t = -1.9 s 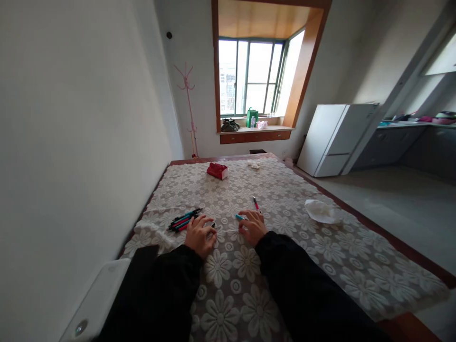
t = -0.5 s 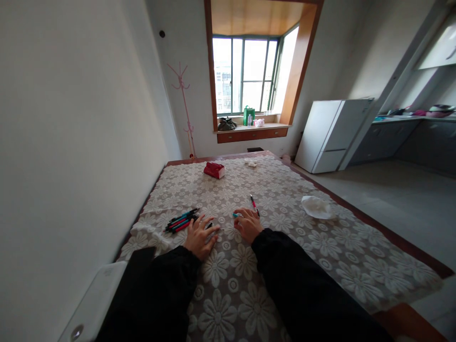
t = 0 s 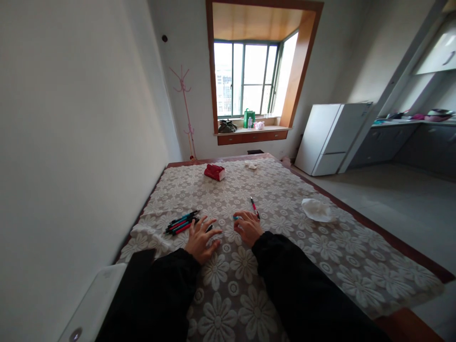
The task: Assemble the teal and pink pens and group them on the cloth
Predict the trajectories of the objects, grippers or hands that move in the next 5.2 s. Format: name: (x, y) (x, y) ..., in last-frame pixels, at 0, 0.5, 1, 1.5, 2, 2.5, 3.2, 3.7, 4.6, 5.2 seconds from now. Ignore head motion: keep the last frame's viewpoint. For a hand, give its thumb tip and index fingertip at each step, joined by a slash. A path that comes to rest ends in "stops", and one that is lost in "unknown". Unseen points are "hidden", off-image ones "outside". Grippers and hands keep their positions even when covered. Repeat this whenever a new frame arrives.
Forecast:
teal pen barrel: (237, 219) (237, 219) (237, 219) (237, 219) (237, 219) (237, 219) (238, 220) (232, 229) (228, 231) (226, 233)
black grip section of teal pen: (209, 228) (209, 228) (211, 231) (212, 231) (219, 234) (223, 237) (209, 229) (208, 231) (205, 233) (207, 237)
left hand: (217, 242)/(223, 233) (208, 231)/(210, 228) (211, 233)/(215, 229) (212, 233)/(215, 230) (217, 237)/(221, 233) (219, 241)/(226, 236) (209, 233)/(214, 228) (208, 233)/(212, 229) (213, 233)/(212, 228) (217, 234)/(218, 233)
right hand: (236, 228)/(234, 228) (238, 223)/(237, 225) (238, 225)/(237, 227) (237, 227)/(236, 227) (228, 234)/(228, 234) (226, 236)/(226, 236) (241, 224)/(238, 220) (235, 234)/(230, 230) (220, 232)/(220, 230) (217, 235)/(220, 233)

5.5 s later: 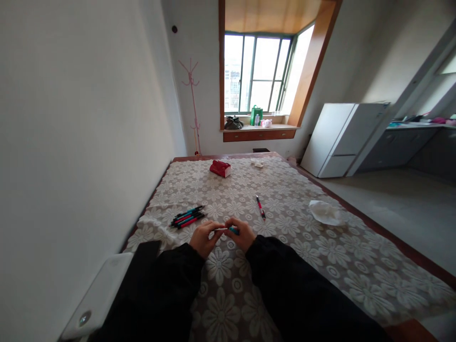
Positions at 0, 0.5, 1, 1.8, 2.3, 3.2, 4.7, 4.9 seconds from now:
teal pen barrel: (234, 230) (234, 229) (234, 230) (229, 226) (230, 220) (238, 217) (228, 232) (229, 231)
black grip section of teal pen: (212, 234) (212, 231) (212, 233) hidden hidden (217, 226) (218, 234) (219, 233)
left hand: (223, 231)/(226, 228) (222, 230)/(222, 228) (224, 230)/(223, 228) (218, 225)/(218, 223) (220, 226)/(218, 220) (220, 228)/(222, 226) (224, 237)/(223, 231) (224, 237)/(223, 231)
right hand: (224, 232)/(226, 230) (225, 230)/(224, 230) (225, 229)/(226, 229) (230, 230)/(223, 227) (231, 225)/(227, 215) (238, 218)/(232, 216) (229, 233)/(228, 234) (227, 235)/(226, 230)

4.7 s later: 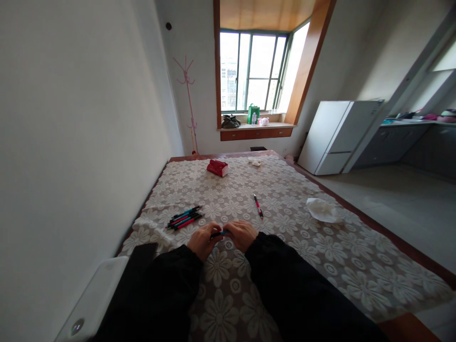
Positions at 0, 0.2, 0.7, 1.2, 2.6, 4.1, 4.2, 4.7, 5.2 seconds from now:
teal pen barrel: (225, 233) (226, 232) (227, 232) (224, 233) (229, 224) (267, 196) (269, 198) (257, 204) (257, 207)
black grip section of teal pen: (216, 235) (216, 234) (216, 234) (215, 234) (220, 225) (259, 187) (263, 191) (253, 198) (254, 198)
left hand: (222, 238)/(221, 231) (222, 237)/(221, 232) (222, 237)/(221, 232) (222, 236)/(221, 231) (215, 226)/(215, 232) (212, 225)/(210, 218) (212, 226)/(211, 219) (212, 226)/(213, 223) (213, 227)/(214, 226)
right hand: (226, 234)/(226, 234) (224, 235)/(224, 230) (226, 234)/(226, 231) (226, 234)/(227, 232) (230, 226)/(231, 223) (269, 201)/(270, 203) (272, 204)/(273, 206) (257, 210)/(258, 211) (254, 212)/(256, 209)

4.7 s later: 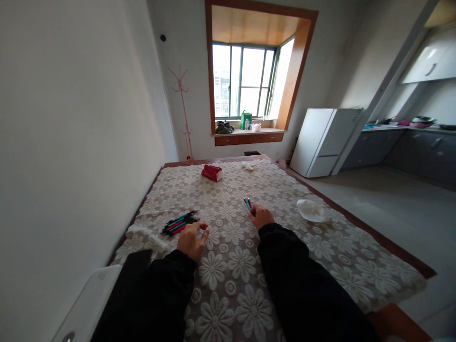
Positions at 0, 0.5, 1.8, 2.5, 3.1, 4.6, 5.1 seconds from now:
pink pen barrel: (178, 230) (178, 230) hidden (222, 236) (224, 236) (224, 234) (224, 232)
black grip section of pink pen: hidden hidden (195, 221) (207, 232) (215, 236) stops
left hand: (207, 231)/(208, 227) (208, 231)/(209, 230) (189, 226)/(193, 220) (218, 237)/(214, 233) (213, 237)/(214, 236) (209, 229)/(207, 244) (210, 231)/(208, 245)
right hand: (250, 213)/(251, 214) (248, 215)/(250, 213) (243, 213)/(243, 213) (223, 241)/(221, 230) (227, 237)/(229, 240) (227, 234)/(227, 236) (227, 233)/(226, 233)

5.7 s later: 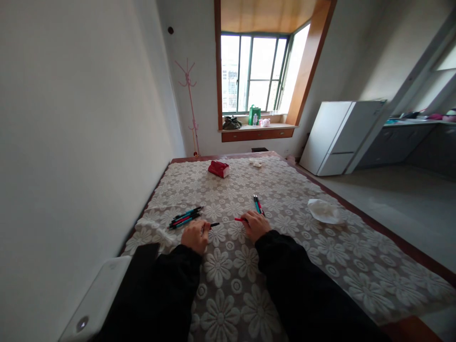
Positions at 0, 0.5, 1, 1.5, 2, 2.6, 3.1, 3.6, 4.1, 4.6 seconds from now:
black grip section of pink pen: (214, 224) (218, 228) (220, 229) (218, 229) (222, 234) (219, 231) (215, 229) stops
left hand: (208, 224)/(209, 229) (215, 227)/(215, 231) (215, 228)/(216, 230) (214, 230)/(215, 229) (217, 236)/(222, 233) (214, 233)/(218, 231) (210, 231)/(213, 229) stops
right hand: (243, 220)/(241, 221) (234, 229)/(231, 225) (236, 228)/(236, 229) (236, 231)/(236, 232) (233, 234)/(234, 233) (241, 227)/(241, 228) (241, 226)/(240, 225) (241, 222)/(239, 223) (245, 220)/(242, 221) (252, 217)/(249, 214)

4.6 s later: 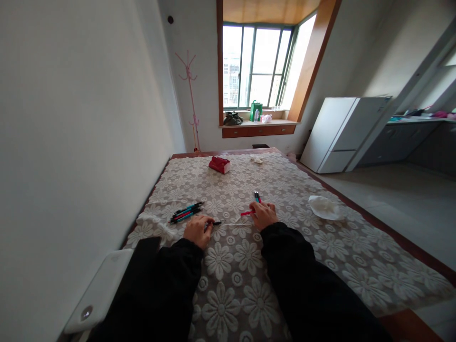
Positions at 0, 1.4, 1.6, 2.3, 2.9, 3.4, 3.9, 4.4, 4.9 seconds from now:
left hand: (211, 226)/(215, 223) (220, 231)/(223, 225) (219, 232)/(223, 221) (218, 233)/(225, 218) (218, 233)/(226, 219) (218, 234)/(227, 221) (214, 230)/(216, 216) (212, 227)/(218, 222) (213, 227)/(220, 224)
right hand: (253, 212)/(250, 210) (241, 222)/(235, 221) (239, 223)/(236, 222) (242, 221)/(241, 222) (243, 221)/(242, 222) (239, 223)/(239, 224) (240, 215)/(240, 217) (240, 222)/(238, 223) (241, 225)/(238, 225)

